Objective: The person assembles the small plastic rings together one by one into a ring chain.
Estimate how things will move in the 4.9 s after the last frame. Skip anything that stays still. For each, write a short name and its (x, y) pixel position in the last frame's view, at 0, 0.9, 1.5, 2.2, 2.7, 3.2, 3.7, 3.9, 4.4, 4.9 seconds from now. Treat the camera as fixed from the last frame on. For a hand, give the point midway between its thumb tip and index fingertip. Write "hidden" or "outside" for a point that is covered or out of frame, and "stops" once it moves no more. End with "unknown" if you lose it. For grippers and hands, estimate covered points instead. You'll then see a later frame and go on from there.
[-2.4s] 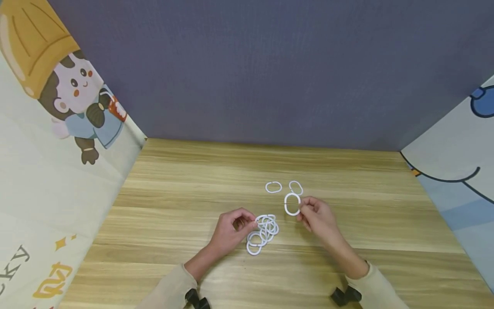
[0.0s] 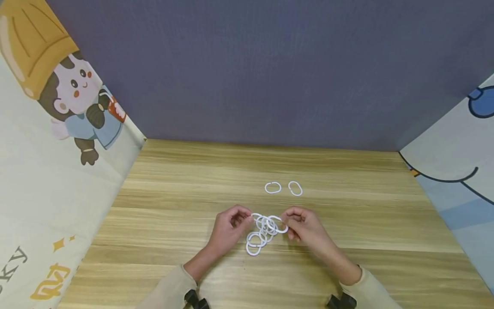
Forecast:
white plastic ring: (278, 224) (273, 228) (267, 228) (266, 226) (270, 221) (267, 225) (269, 220) (267, 225) stops
left hand: (255, 220) (261, 227) (262, 230) (260, 228) (263, 222) (261, 226) (264, 222) (261, 226) stops
right hand: (285, 222) (280, 226) (277, 229) (286, 216) (299, 193) (303, 186) (304, 183) (303, 189) (304, 192) (301, 195)

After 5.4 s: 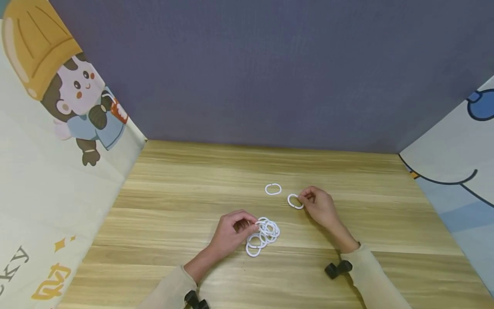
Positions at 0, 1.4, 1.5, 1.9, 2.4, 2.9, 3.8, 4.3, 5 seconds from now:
white plastic ring: (296, 202) (282, 213) (282, 214) (274, 222) (274, 224) (274, 224) (277, 216) (273, 212) (264, 220)
right hand: (303, 199) (291, 216) (290, 220) (284, 229) (282, 231) (282, 231) (283, 227) (278, 224) (269, 230)

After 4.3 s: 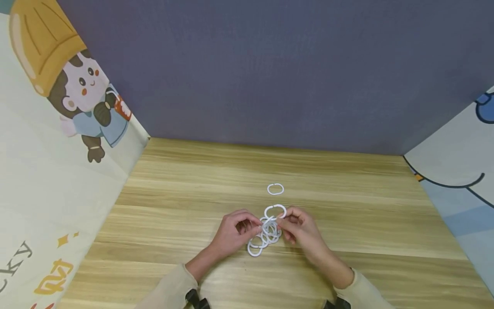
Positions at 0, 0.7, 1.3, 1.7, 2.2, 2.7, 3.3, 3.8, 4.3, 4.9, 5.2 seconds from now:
white plastic ring: (276, 212) (267, 220) (267, 221) (266, 221) (267, 221) (267, 221) (266, 221) (267, 222) (263, 226) (265, 222) (266, 223)
white plastic ring: (276, 189) (276, 189) (276, 189) (276, 189) (276, 189) (275, 191) (279, 201) (285, 208) (285, 213) stops
right hand: (280, 224) (272, 230) (283, 213) (288, 200) (288, 190) (283, 191) (286, 198) (289, 204) (293, 211) (292, 206) (291, 207)

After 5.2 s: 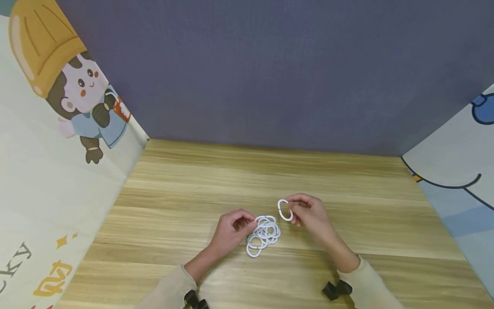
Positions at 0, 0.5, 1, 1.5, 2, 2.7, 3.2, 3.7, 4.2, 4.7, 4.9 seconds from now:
white plastic ring chain: (263, 235) (264, 236) (263, 237) (266, 232) (266, 233) (265, 231) (264, 230) (261, 224) (262, 224) (264, 223) (265, 218)
white plastic ring: (266, 221) (266, 222) (267, 224) (268, 218) (268, 218) (267, 219) (262, 220) (252, 213) (250, 211) stops
white plastic ring: (285, 210) (277, 216) (275, 219) (277, 209) (279, 206) (267, 207) (262, 209) (254, 201) (252, 200) stops
left hand: (259, 225) (260, 227) (261, 229) (261, 223) (263, 225) (258, 216) (255, 215) (249, 208) (247, 207) stops
right hand: (290, 206) (283, 211) (280, 215) (282, 205) (287, 206) (276, 215) (273, 216) (264, 240) (257, 258) (262, 257) (270, 244)

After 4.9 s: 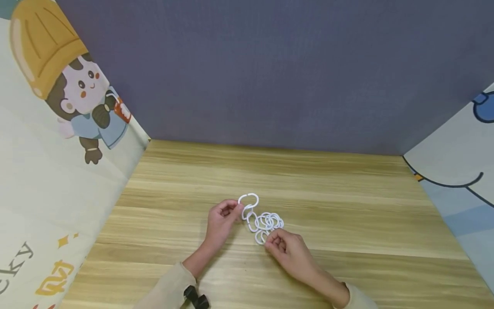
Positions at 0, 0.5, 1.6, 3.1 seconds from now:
white plastic ring chain: (262, 221) (263, 218) (268, 195) (264, 198)
white plastic ring: (252, 221) (250, 218) (227, 188) (229, 193)
white plastic ring: (248, 212) (243, 208) (214, 182) (215, 193)
white plastic ring: (248, 201) (242, 197) (200, 175) (202, 190)
left hand: (244, 208) (237, 202) (194, 176) (192, 187)
right hand: (267, 248) (294, 229) (350, 195) (341, 207)

